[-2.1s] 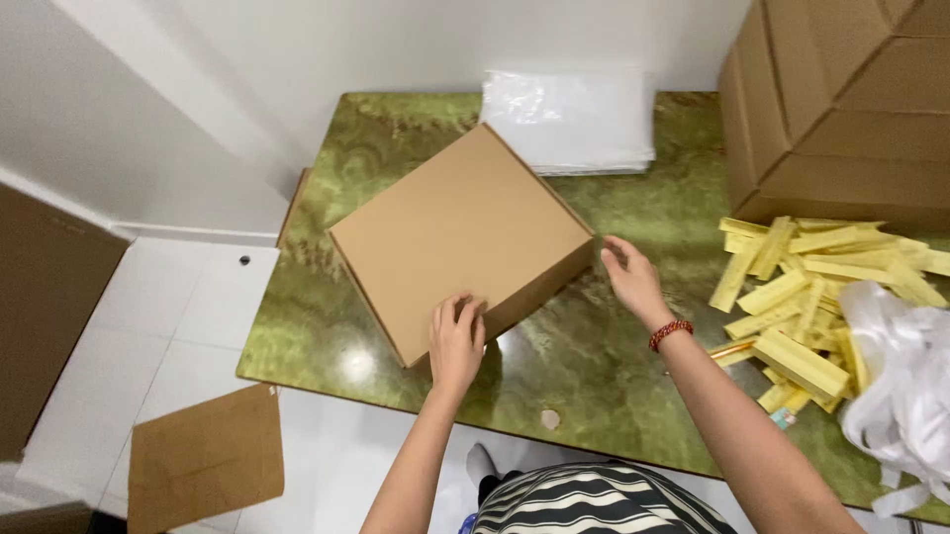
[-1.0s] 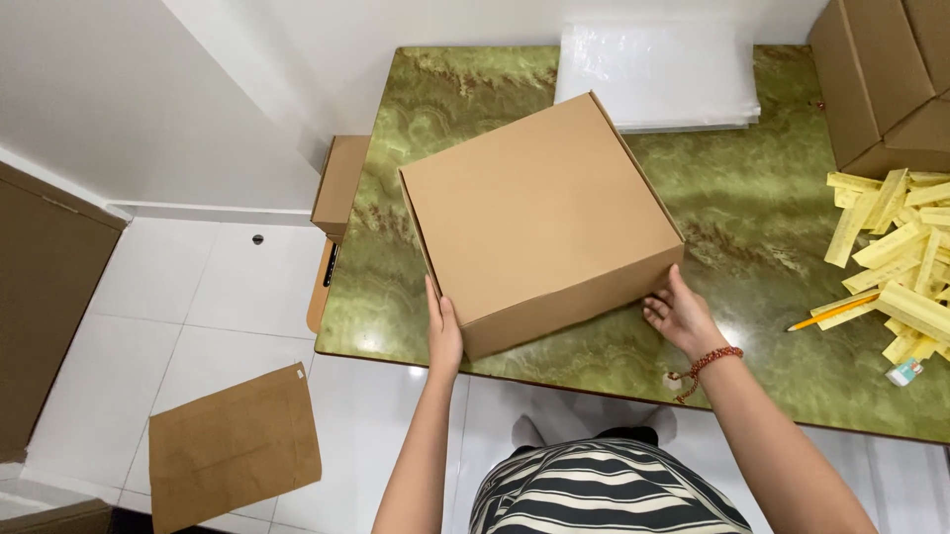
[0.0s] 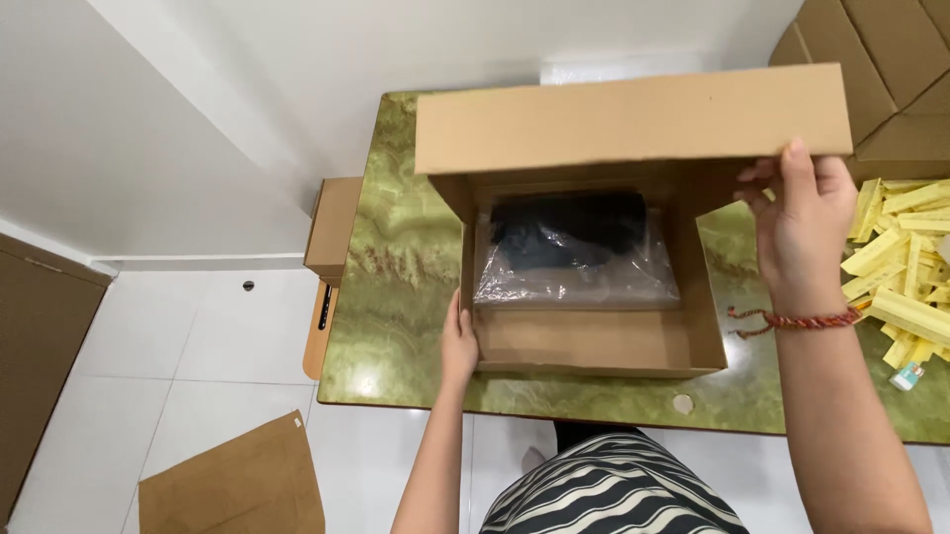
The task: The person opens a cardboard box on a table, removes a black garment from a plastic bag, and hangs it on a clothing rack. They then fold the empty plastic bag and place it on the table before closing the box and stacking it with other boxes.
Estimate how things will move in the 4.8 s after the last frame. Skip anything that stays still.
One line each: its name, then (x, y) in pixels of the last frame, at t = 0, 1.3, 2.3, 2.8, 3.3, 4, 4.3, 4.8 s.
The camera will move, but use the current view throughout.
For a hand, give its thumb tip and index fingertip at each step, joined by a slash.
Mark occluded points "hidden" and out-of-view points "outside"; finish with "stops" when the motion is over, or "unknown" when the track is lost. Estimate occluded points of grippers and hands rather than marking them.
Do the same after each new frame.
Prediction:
cardboard box with hinged lid: (594, 245) (586, 175) (583, 165) stops
clear plastic zip bag: (576, 260) (576, 260) (576, 260) (576, 260) (568, 232) (581, 203) (590, 229) (586, 276)
left hand: (463, 310)/(459, 289) (471, 275)/(464, 257) (473, 275)/(460, 252) (485, 250)/(482, 231) (482, 250)/(481, 247) (472, 163)/(473, 163) (485, 195)/(471, 180) (486, 304)/(469, 290)
right hand: (794, 142)/(785, 157) (654, 117)/(682, 74) (655, 130)/(672, 92) (658, 270)/(670, 233) (665, 234)/(665, 229) (706, 142)/(704, 141) (731, 175)/(733, 155) (713, 300)/(708, 285)

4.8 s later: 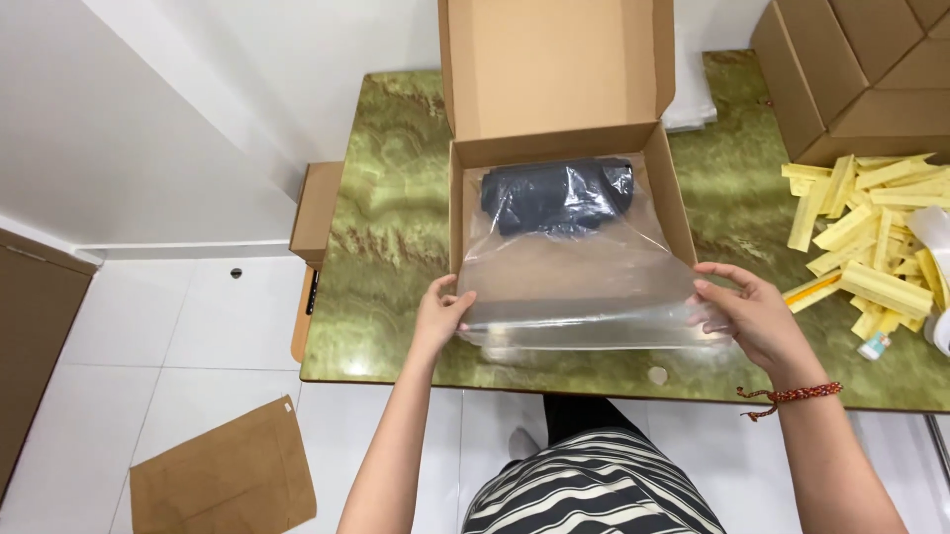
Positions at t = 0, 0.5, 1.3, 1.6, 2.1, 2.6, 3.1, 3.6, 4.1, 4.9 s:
clear plastic zip bag: (576, 264) (564, 263) (547, 264) (549, 263) (562, 266) (566, 253) (567, 256) (577, 256) (615, 263) (619, 297)
left hand: (473, 292)/(456, 278) (616, 292)/(616, 269) (669, 271)/(658, 272) (665, 277)/(651, 277) (631, 300)/(621, 300) (472, 329)/(463, 336) (481, 323)/(541, 288) (504, 331)/(554, 310) (574, 277)/(568, 253) (529, 249)/(540, 208)
right hand: (696, 286)/(692, 271) (687, 269)/(675, 257) (677, 256)/(672, 260) (669, 258)/(665, 267) (705, 220)/(698, 228) (727, 213)/(720, 224) (725, 222)/(717, 233) (732, 232)/(739, 220) (633, 319)/(635, 314) (589, 228)/(596, 228)

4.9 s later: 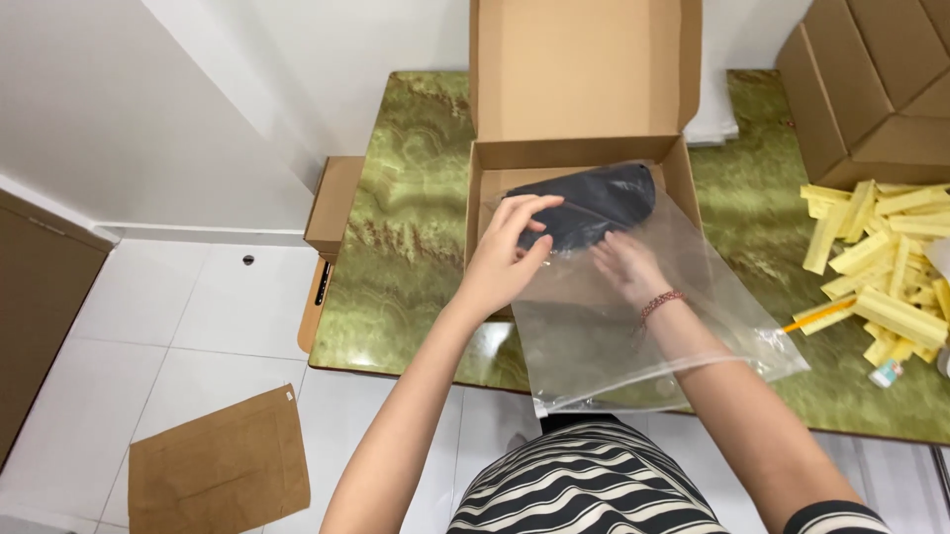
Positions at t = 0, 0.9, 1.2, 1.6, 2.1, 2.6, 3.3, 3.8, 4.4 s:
clear plastic zip bag: (631, 297) (639, 282) (631, 260) (628, 249) (557, 259) (506, 243) (499, 241) (528, 242) (528, 242)
black drawstring shorts: (582, 205) (575, 176) (574, 145) (592, 188) (628, 252) (672, 250) (715, 242) (908, 273) outside
left hand: (547, 240)/(560, 201) (479, 232)/(489, 212) (468, 174)/(449, 195) (455, 147)/(454, 173) (382, 203)/(386, 199) (328, 264)/(330, 258) (394, 281)/(348, 311) (679, 285)/(680, 266) outside
right hand: (604, 230)/(611, 231) (570, 166)/(584, 188) (595, 156)/(589, 173) (609, 241)/(607, 190) (670, 268)/(635, 248) (671, 248)/(671, 244) (699, 245)/(726, 214) (764, 285)/(815, 249) outside

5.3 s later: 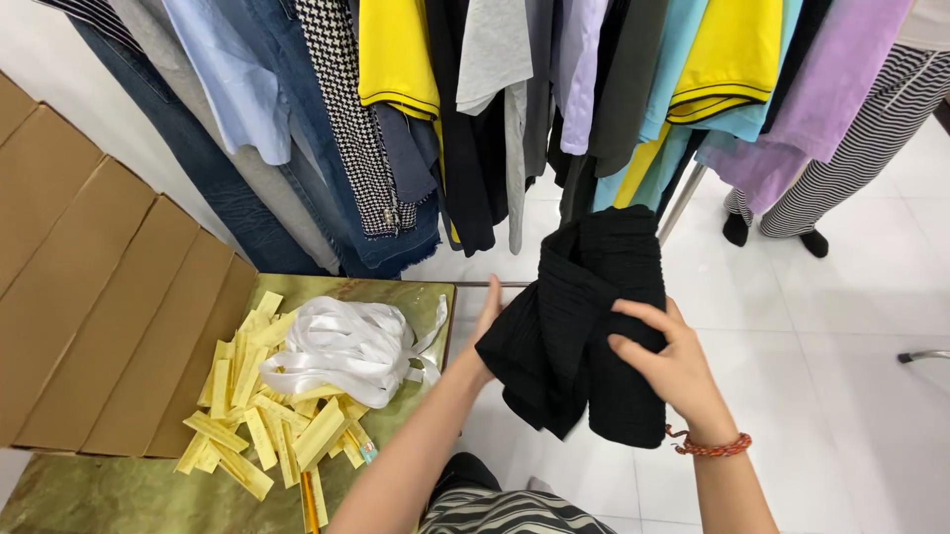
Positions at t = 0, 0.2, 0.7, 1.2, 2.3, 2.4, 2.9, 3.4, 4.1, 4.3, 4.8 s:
black drawstring shorts: (594, 326) (605, 329) (591, 383) (572, 301) (544, 329) (537, 323) (525, 342) (538, 354) (529, 333) (526, 333) (533, 341)
left hand: (489, 262)/(540, 262) (469, 264)/(498, 256) (548, 371)/(571, 301) (541, 303)/(540, 291) (561, 328)/(535, 281) (555, 322)/(533, 278) (533, 288)/(533, 306) (556, 349)/(558, 303) (540, 299)/(530, 297) (537, 277)/(541, 296) (556, 298)/(549, 298)
right hand: (610, 344)/(614, 306) (632, 331)/(632, 290) (645, 315)/(625, 292) (660, 306)/(653, 283) (594, 303)/(567, 296) (592, 310)/(572, 300) (569, 309)/(542, 311) (585, 300)/(549, 307) (555, 311)/(547, 313) (559, 309)/(551, 311) (551, 311)/(549, 309)

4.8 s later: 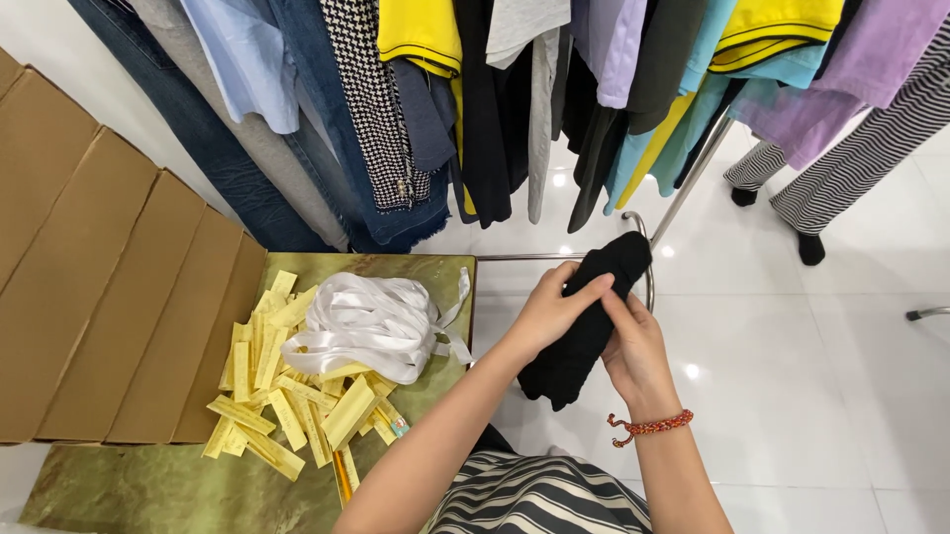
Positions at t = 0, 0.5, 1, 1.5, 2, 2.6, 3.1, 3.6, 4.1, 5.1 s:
black drawstring shorts: (585, 320) (580, 333) (596, 314) (596, 311) (600, 324) (668, 269) (661, 234) (575, 149) (544, 101) (578, 105)
left hand: (613, 274)/(598, 274) (616, 291)/(595, 277) (595, 277)/(591, 269) (599, 262)/(603, 256) (668, 256)/(670, 242) (586, 283)/(574, 275) (560, 145)/(549, 139) (554, 37)/(554, 33) (545, 33)/(547, 17) (544, 14)/outside
right hand: (604, 288)/(598, 286) (647, 280)/(630, 291) (638, 281)/(626, 270) (652, 273)/(666, 290) (670, 237)/(693, 213) (792, 141)/(827, 134) (802, 115)/(834, 102) (648, 7)/outside outside outside

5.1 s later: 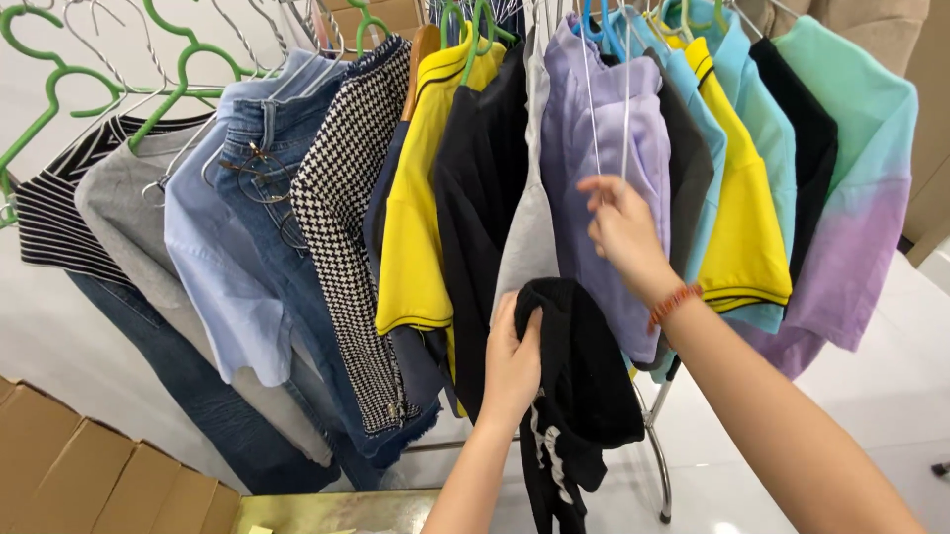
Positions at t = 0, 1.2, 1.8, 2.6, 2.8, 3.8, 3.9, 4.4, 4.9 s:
black drawstring shorts: (574, 389) (612, 432) (586, 394) (596, 416) (619, 432) (673, 487) (671, 492) (680, 497) (701, 506)
silver wire hanger: (609, 119) (662, 294) (761, 315) (669, 367) (683, 366) (690, 411) stops
left hand: (530, 306)/(543, 286) (612, 347)/(619, 331) (582, 324)/(583, 303) (534, 314)/(531, 300) (531, 333)/(534, 319) (534, 356)/(539, 345) (546, 360)/(550, 348) (550, 371)/(555, 363) (613, 382)/(613, 382)
right hand: (603, 217)/(580, 189) (741, 305)/(698, 300) (833, 326)/(801, 338) (722, 369)/(699, 389) (747, 367)/(726, 393) (686, 437)/(712, 458) (702, 411)/(703, 431) (706, 400)/(702, 420) (700, 393)/(684, 405)

